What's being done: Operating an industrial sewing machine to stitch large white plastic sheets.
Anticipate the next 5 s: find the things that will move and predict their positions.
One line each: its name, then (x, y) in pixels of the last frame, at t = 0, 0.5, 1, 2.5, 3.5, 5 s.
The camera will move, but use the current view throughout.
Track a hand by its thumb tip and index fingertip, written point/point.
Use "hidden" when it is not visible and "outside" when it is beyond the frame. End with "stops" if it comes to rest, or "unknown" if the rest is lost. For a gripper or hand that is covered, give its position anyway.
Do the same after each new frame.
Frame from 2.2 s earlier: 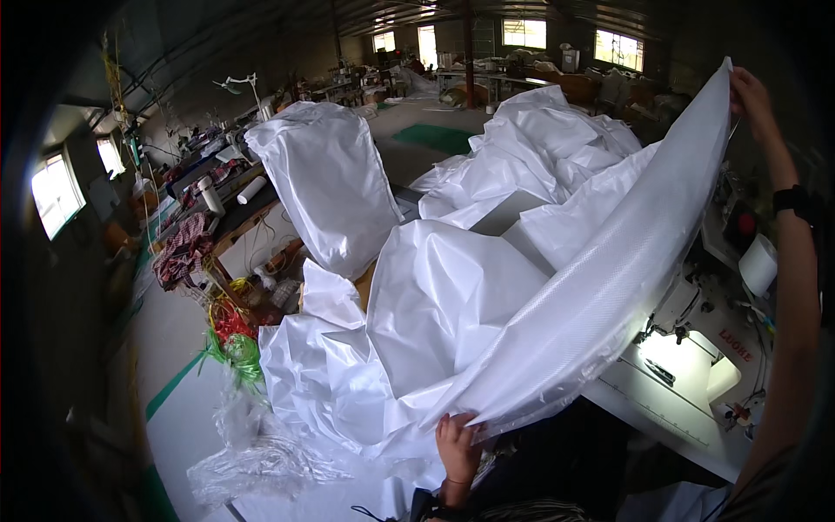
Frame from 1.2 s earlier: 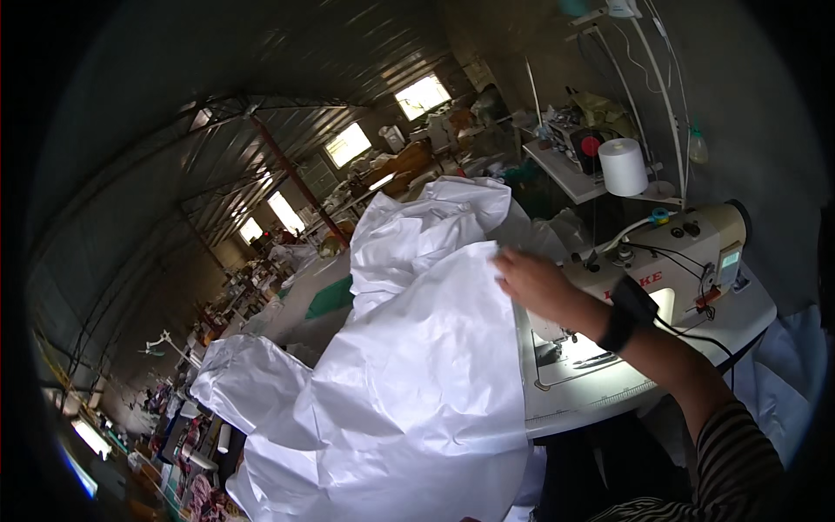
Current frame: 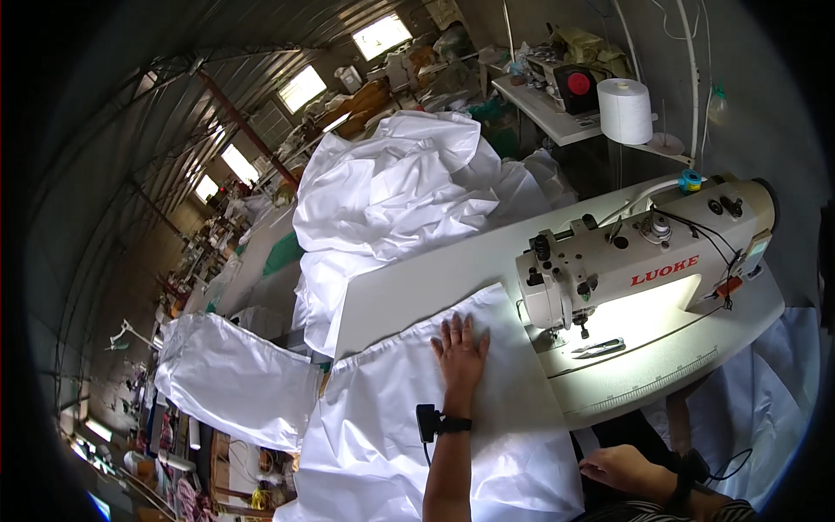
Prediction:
large white woven plastic sheet: (424, 418) (413, 464) hidden hidden hidden (425, 456)
translucent plastic liner sheet: hidden hidden (788, 395) (658, 292) (435, 378) (442, 408)
left hand: (485, 337)/(466, 317) (477, 352)/(468, 335) (471, 350)/(454, 341) (259, 380)/(258, 370) (333, 415)/(337, 410) (351, 406)/(333, 399)
right hand: (584, 478)/(586, 470) (613, 459)/(613, 456) (643, 392)/(640, 381) (411, 438)/(417, 419) (506, 437)/(488, 404) (465, 488)/(459, 460)

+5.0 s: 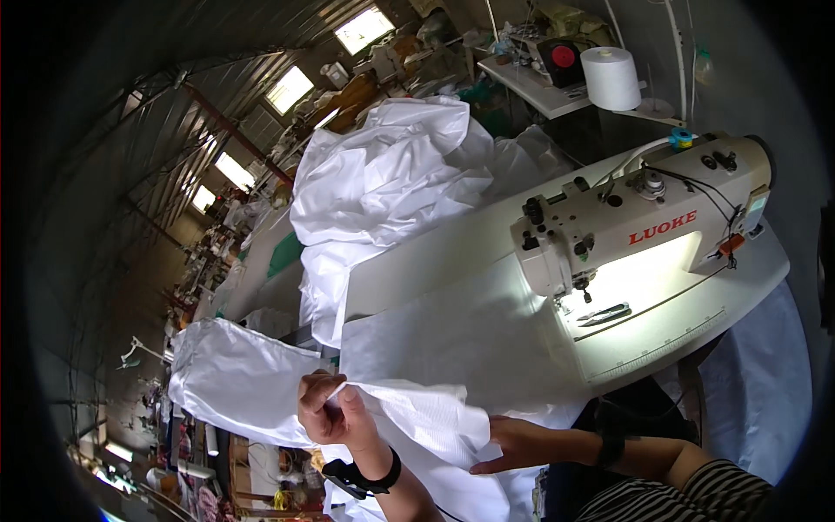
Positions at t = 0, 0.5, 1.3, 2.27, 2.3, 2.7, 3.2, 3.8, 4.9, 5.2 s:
large white woven plastic sheet: (431, 437) (347, 490) outside (496, 391) (499, 394) (530, 428) (538, 425) (538, 434) (527, 441) (528, 440)
translucent plastic liner sheet: (457, 339) (457, 339) (457, 339) (457, 339) (457, 339) (403, 420) (418, 413) (420, 409) (405, 414) (397, 410)
left hand: (349, 388)/(332, 384) (208, 455)/(213, 447) (124, 470)/(126, 467) (489, 295)/(483, 295) (495, 302)/(488, 301) (515, 336)/(508, 337) (523, 328)/(518, 327) (560, 325)/(561, 319) (551, 337)/(557, 327) (538, 347)/(540, 339)
right hand: (477, 469)/(468, 440) (466, 509)/(447, 490) outside (570, 449)/(580, 450) (576, 462)/(587, 461) (590, 418)/(593, 413) (585, 408)/(583, 406) (592, 415)/(597, 383) (579, 398)/(581, 375) (568, 406)/(568, 373)

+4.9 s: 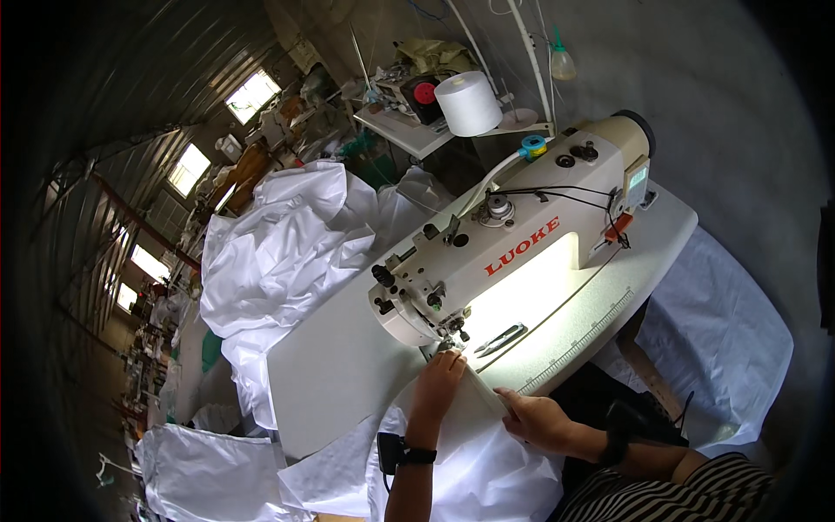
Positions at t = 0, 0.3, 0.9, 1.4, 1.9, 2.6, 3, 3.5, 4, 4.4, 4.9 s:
large white woven plastic sheet: (470, 470) (471, 469) (459, 464) (464, 465) (461, 455) (456, 456) (439, 444) (430, 459) (432, 463) (429, 466) (434, 473)
translucent plastic liner sheet: (333, 476) (329, 477) (323, 461) (324, 461) (326, 459) (324, 459) (327, 451) (324, 458) stops
left hand: (461, 370)/(464, 359) (451, 383)/(451, 375) (480, 380)/(464, 357) (479, 374)/(462, 352) (475, 371)/(463, 350) (475, 376)/(467, 355) (512, 427)/(507, 423) (475, 499)/(438, 502) (485, 498)/(476, 493) (476, 518)/(469, 518) (506, 521)/(490, 520)
right hand: (504, 418)/(500, 397) (498, 428)/(488, 399) (499, 419)/(493, 385) (499, 412)/(490, 378) (480, 337)/(487, 338) (477, 328)/(486, 328) (552, 405)/(558, 401) (536, 447)/(528, 435) (501, 494)/(487, 482) (536, 485)/(529, 479) outside

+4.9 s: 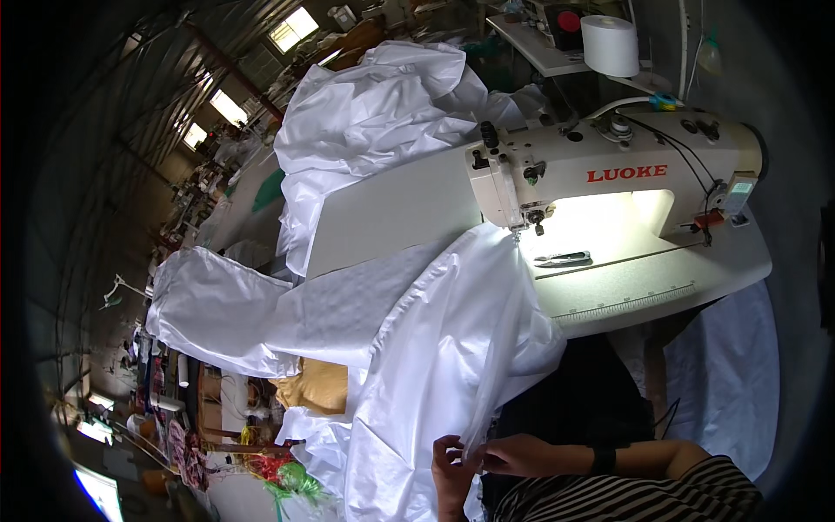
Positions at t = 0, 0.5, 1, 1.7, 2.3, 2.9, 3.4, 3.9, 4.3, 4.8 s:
large white woven plastic sheet: (437, 365) (441, 360) (455, 353) (458, 350) (453, 337) (439, 311) (433, 317) (421, 299) (433, 305) (411, 330)
left hand: (475, 448)/(461, 440) (477, 445)/(465, 433) (492, 453)/(491, 447) (523, 451)/(523, 444) (529, 439)/(533, 430) (522, 355)/(524, 343) (426, 362)/(394, 348) (389, 270)/(375, 252) (379, 288)/(374, 273) (447, 439)/(442, 438)
right hand: (486, 473)/(480, 455) (564, 406)/(561, 382) (547, 447)/(546, 438) (538, 423)/(535, 411) (533, 358)/(535, 328) (517, 303)/(521, 278) (558, 287)/(559, 282) (516, 445)/(514, 438) (556, 442)/(556, 440) (573, 434)/(577, 421)

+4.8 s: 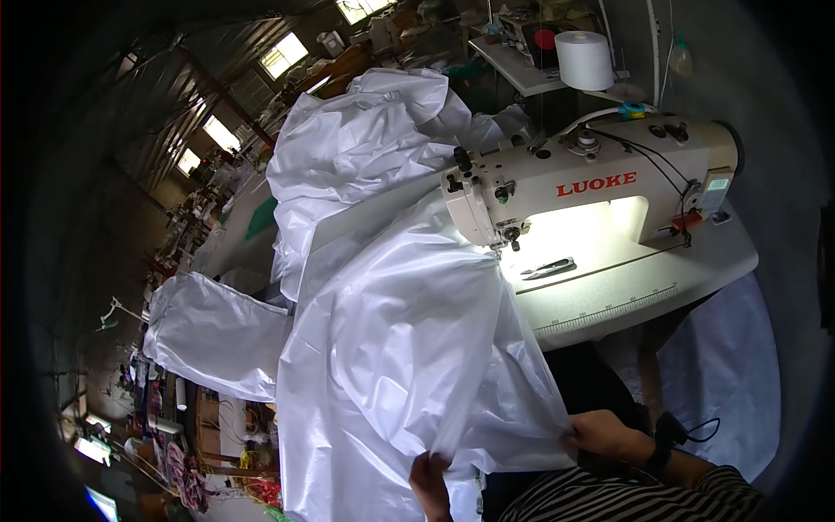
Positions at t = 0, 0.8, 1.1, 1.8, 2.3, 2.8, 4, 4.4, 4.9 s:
large white woven plastic sheet: (398, 352) (407, 362) (417, 354) (410, 351) (409, 338) (401, 327) (400, 329) (398, 334) (405, 325)
left hand: (440, 456)/(434, 454) (480, 470)/(478, 465) (507, 463)/(505, 460) (519, 464)/(517, 462) (529, 460)/(530, 455) (520, 426)/(520, 422) (491, 436)/(482, 428) (487, 442)/(479, 434) (509, 458)/(510, 454)
right hand: (564, 442)/(568, 429) (503, 486)/(502, 478) (529, 502)/(526, 489) (535, 486)/(533, 478) (520, 375)/(521, 340) (517, 362)/(515, 332) (510, 428)/(510, 416) (536, 465)/(537, 460) (526, 503)/(528, 494)

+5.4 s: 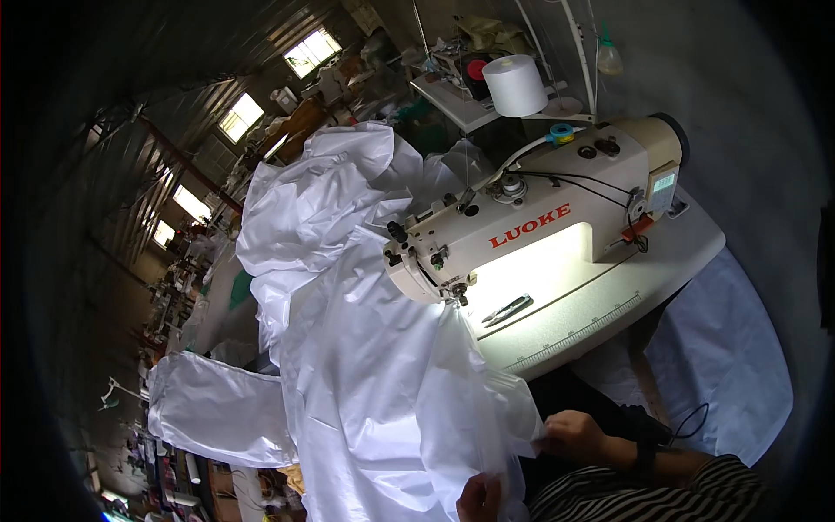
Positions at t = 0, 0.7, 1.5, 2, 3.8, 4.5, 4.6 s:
large white woven plastic sheet: (378, 385) (385, 375) (380, 372) (378, 364) (381, 375) (370, 358) (370, 354)
left hand: (491, 481)/(490, 476) (519, 474)/(516, 465) (535, 473)/(538, 468) (480, 355)/(473, 336) (517, 419)/(515, 415) (438, 383)/(413, 364) (432, 372)/(410, 353)
right hand: (538, 445)/(544, 437) (506, 453)/(494, 435) (518, 405)/(512, 374) (521, 405)/(511, 379) (511, 385)/(514, 362) (503, 395)/(494, 373) (497, 387)/(488, 364)

